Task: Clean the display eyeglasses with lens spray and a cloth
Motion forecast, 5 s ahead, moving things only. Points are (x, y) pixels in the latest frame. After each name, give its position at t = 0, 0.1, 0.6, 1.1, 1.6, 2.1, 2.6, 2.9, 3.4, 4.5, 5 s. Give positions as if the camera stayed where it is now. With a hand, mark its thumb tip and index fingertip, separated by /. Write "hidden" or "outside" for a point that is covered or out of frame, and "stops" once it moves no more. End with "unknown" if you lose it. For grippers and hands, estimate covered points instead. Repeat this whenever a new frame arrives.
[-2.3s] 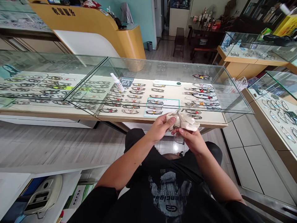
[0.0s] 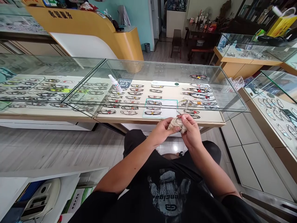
cream cleaning cloth: (177, 125) (176, 125) (173, 128) (172, 131) (174, 130) (175, 132) (175, 133) (175, 134) (175, 132) (180, 130) (177, 126)
left hand: (183, 130)/(179, 124) (183, 130)/(180, 125) (174, 121)/(174, 130) (172, 123)/(175, 128) (174, 122)/(176, 126) (177, 122)/(176, 128) (177, 123)/(179, 128) (179, 128)/(180, 127) (179, 126)/(179, 126) (185, 130)/(182, 128) (174, 118)/(172, 126)
right hand: (182, 116)/(181, 119) (182, 116)/(181, 120) (178, 120)/(178, 123) (175, 122)/(175, 124) (177, 120)/(177, 123) (180, 121)/(179, 123) (180, 121)/(179, 124) (180, 122)/(179, 125) (179, 121)/(178, 124) (181, 123)/(180, 125) (188, 119)/(186, 119)

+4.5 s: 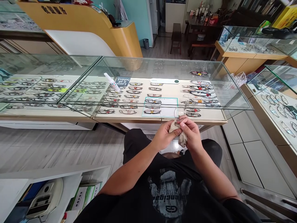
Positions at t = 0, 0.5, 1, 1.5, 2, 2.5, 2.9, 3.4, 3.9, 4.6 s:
cream cleaning cloth: (179, 133) (176, 128) (147, 100) (143, 98) (134, 94) stops
clear-framed eyeglasses with yellow tag: (179, 120) (185, 122) (194, 116) (193, 118) (177, 127) (175, 118) (190, 67) hidden hidden hidden
left hand: (185, 131)/(182, 128) (173, 119)/(172, 127) (138, 89)/(140, 92) unknown
right hand: (180, 123)/(180, 125) (188, 119)/(186, 120) (198, 117)/(196, 120) (196, 118)/(192, 121) (183, 124)/(179, 129) (183, 128)/(185, 116) (202, 92)/(222, 63) unknown

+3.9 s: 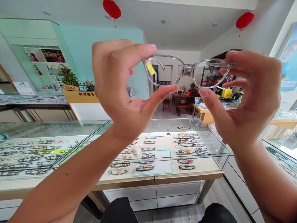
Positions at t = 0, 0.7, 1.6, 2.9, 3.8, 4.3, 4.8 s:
clear-framed eyeglasses with yellow tag: (187, 71) (182, 77) (172, 89) (165, 166) (162, 175) (179, 126) (181, 127)
left hand: (175, 90)/(153, 51) (176, 97)/(155, 64) (170, 103)/(157, 81) (165, 178)/(159, 164) (164, 174)/(175, 184) (163, 148)/(160, 153) (161, 152)/(156, 156)
right hand: (205, 93)/(220, 55) (196, 95)/(208, 66) (187, 101)/(193, 83) (175, 181)/(180, 169) (168, 182)/(164, 180) (184, 129)/(184, 130) (186, 129)/(186, 130)

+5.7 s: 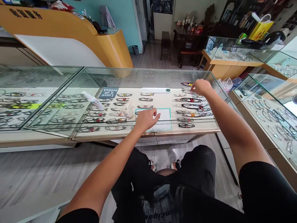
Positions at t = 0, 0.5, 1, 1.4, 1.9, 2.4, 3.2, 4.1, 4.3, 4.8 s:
white spray bottle: (93, 101) (93, 101) (93, 101) (93, 101) (93, 101) (93, 101) (93, 101) (90, 105) (89, 107) (139, 143)
thin-rimmed translucent eyeglasses: (197, 93) (159, 105) (159, 109) (163, 108) (165, 111) (166, 109) (173, 107) (188, 148) (189, 158) (179, 160)
left hand: (159, 114)/(155, 117) (158, 107)/(157, 109) (160, 111)/(160, 110) (162, 112)/(160, 113) (152, 108)/(150, 112) (155, 106)/(157, 106) (157, 106)/(156, 106) unknown
right hand: (191, 91)/(191, 90) (165, 106)/(162, 104) (163, 107)/(164, 107) (165, 109)/(165, 111) (168, 110)/(169, 113) (169, 109)/(169, 111) (175, 103)/(175, 104) (198, 146)/(196, 140) (197, 155)/(195, 150) (182, 155)/(182, 152)

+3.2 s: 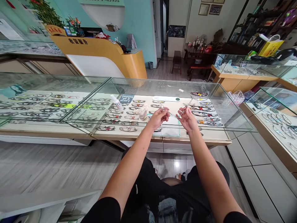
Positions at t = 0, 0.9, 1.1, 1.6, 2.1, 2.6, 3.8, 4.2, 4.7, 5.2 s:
white spray bottle: (117, 103) (117, 105) (117, 106) (153, 141) (171, 146) (164, 144) (113, 101) (118, 101) (121, 103) (123, 107)
thin-rimmed translucent eyeglasses: (184, 111) (197, 140) (198, 150) (189, 157) (180, 156) (182, 154) (190, 150) stops
right hand: (186, 108)/(185, 109) (207, 141)/(205, 137) (206, 151)/(204, 147) (191, 154)/(191, 153) (181, 155)/(183, 158) (183, 153)/(184, 156) (191, 147)/(192, 150) stops

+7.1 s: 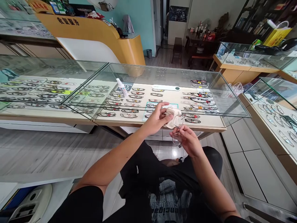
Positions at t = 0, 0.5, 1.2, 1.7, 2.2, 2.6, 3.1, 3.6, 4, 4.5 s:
cream cleaning cloth: (173, 118) (174, 119) (180, 121) (183, 122) (181, 122) (181, 124) (180, 122) (177, 121) stops
left hand: (174, 116)/(170, 106) (175, 116)/(170, 114) (179, 120)/(176, 125) (181, 126)/(177, 124) (181, 127)/(177, 124) (177, 116)/(174, 123) (180, 127)/(177, 122) (176, 123)/(176, 123) (179, 128)/(174, 125) (174, 123)/(174, 126)
right hand: (180, 129)/(181, 133) (178, 128)/(178, 131) (177, 129)/(176, 131) (178, 128)/(175, 132) (178, 130)/(175, 133) (175, 130)/(170, 133) (177, 128)/(173, 130) (178, 128)/(177, 130) (174, 130)/(171, 132) (177, 129)/(173, 132)

